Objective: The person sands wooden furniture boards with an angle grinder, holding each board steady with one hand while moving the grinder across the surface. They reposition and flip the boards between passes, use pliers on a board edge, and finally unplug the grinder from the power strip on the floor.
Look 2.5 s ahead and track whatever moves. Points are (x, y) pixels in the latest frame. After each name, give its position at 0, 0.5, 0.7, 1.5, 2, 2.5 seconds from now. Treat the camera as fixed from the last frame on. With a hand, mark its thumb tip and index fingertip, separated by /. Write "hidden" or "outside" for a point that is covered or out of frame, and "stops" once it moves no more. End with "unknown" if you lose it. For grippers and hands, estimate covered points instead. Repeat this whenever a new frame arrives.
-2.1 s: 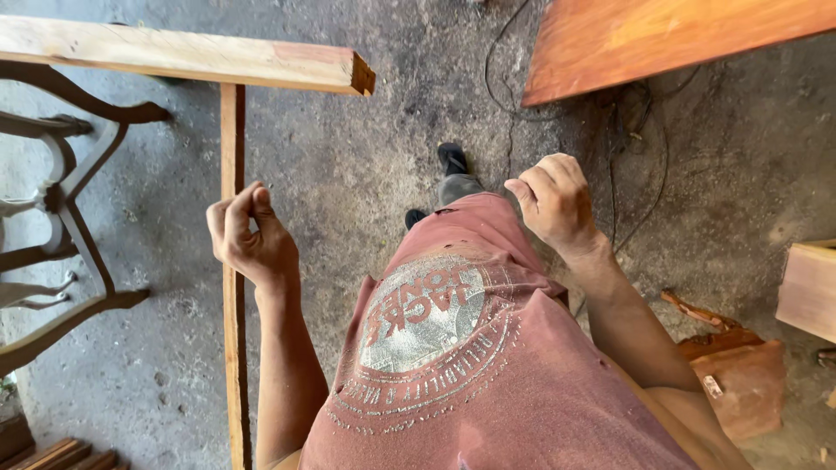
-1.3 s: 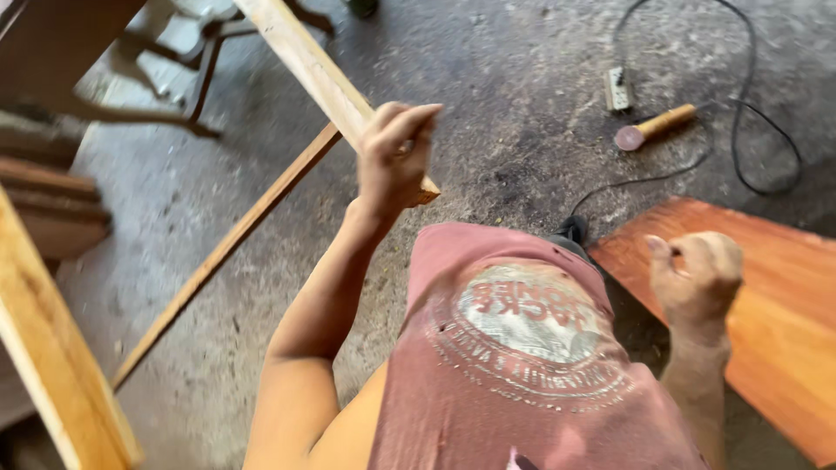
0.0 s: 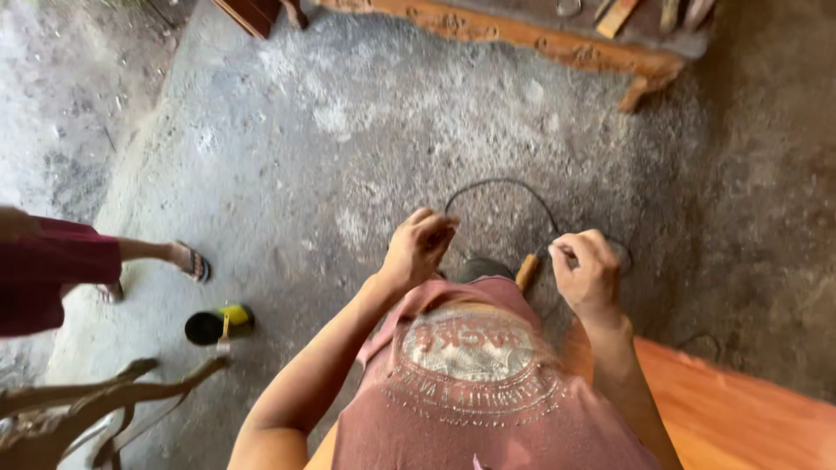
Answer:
left hand: (451, 234)/(452, 226) (340, 127)/(335, 137) (339, 54)/(338, 57) outside outside outside
right hand: (553, 246)/(561, 247) (491, 117)/(504, 119) (491, 49)/(501, 50) outside outside outside

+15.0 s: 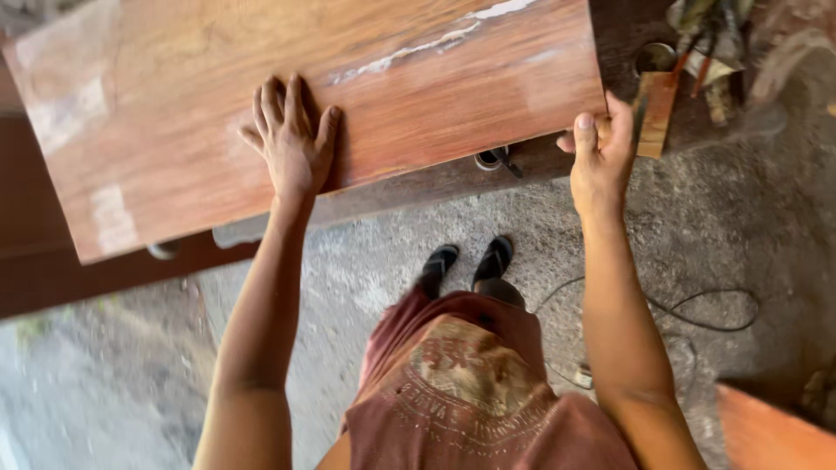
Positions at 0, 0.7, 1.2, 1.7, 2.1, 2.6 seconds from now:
wide reddish wooden board with white filler streak: (313, 98) (280, 36) stops
yellow angle grinder: hidden (662, 396) (662, 396) (647, 385) (671, 406) (553, 344)
left hand: (333, 111)/(292, 77) (481, 289)/(458, 285) (511, 318)/(515, 314) (500, 295)/(509, 275) (568, 409)/(582, 361) (498, 384)/(479, 345)
right hand: (587, 128)/(596, 112) (567, 412)/(568, 409) (652, 382)/(633, 385) (684, 379)/(673, 377) (658, 401)/(659, 376) (485, 351)/(519, 338)

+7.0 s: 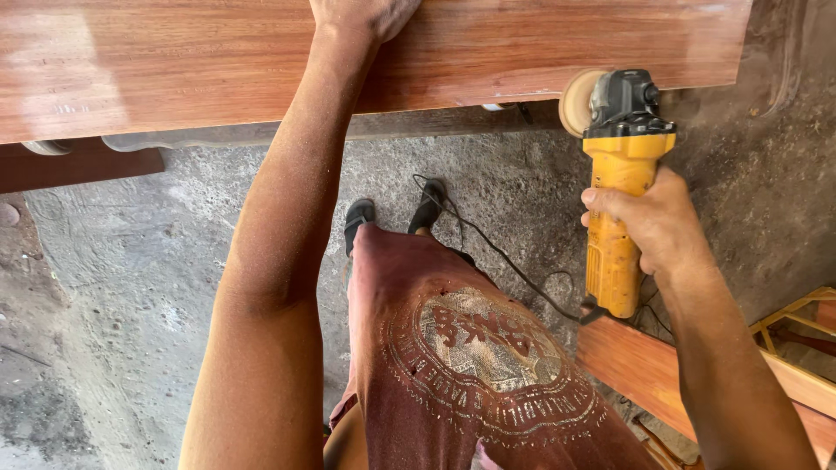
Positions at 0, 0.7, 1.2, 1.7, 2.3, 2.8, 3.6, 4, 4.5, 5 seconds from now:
wide reddish wooden board with white filler streak: hidden hidden (359, 9) outside (398, 29) (412, 83) (434, 71) (423, 59) (425, 54) (429, 70)
yellow angle grinder: (622, 183) (604, 188) (678, 245) (719, 305) (581, 281) (646, 279) (679, 277) (532, 270) (691, 272) (601, 269)
right hand: (583, 198)/(592, 176) (573, 201)/(581, 179) (644, 243)/(662, 225) (663, 303)/(700, 277) (520, 317)/(558, 271) (588, 294)/(620, 260) (620, 288)/(656, 251) (489, 306)/(524, 268) (636, 279)/(674, 246) (552, 296)/(582, 263)

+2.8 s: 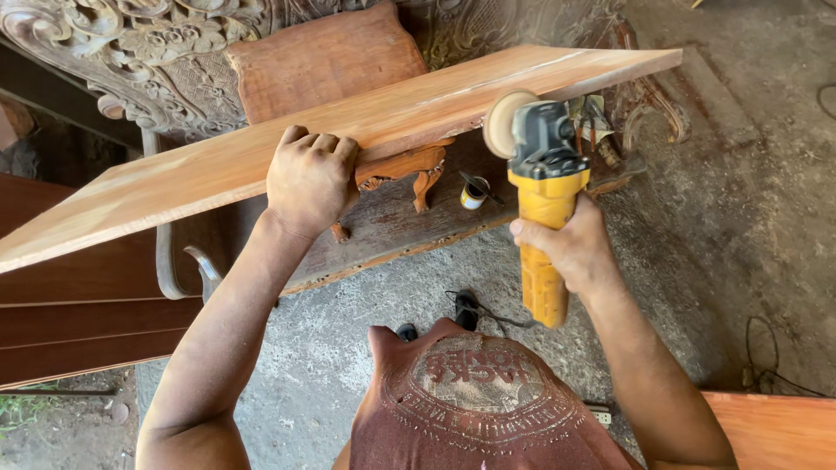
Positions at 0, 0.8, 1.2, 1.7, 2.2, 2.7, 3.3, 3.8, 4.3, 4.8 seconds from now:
wide reddish wooden board with white filler streak: (353, 131) (359, 121) (353, 118) (353, 115) (355, 119) (356, 117) (317, 68) (299, 32) (301, 55) (372, 189)
yellow angle grinder: (546, 202) (567, 193) (465, 219) (575, 189) (510, 204) (605, 180) (462, 157) (403, 78) (603, 80) (701, 246)
left hand: (342, 164)/(344, 160) (343, 157)/(343, 152) (344, 152)/(340, 152) (344, 147)/(337, 149) (341, 164)/(340, 155) (338, 154)/(336, 153) (312, 52)/(300, 45) (283, 11)/outside (303, 44)/(295, 37) (383, 257)/(387, 219)
right hand: (515, 227)/(528, 201) (532, 214)/(548, 188) (447, 253)/(463, 223) (542, 206)/(558, 181) (487, 233)/(500, 208) (565, 195)/(579, 173) (431, 191)/(447, 158) (384, 122)/(408, 70) (558, 109)/(592, 71) (662, 252)/(689, 225)

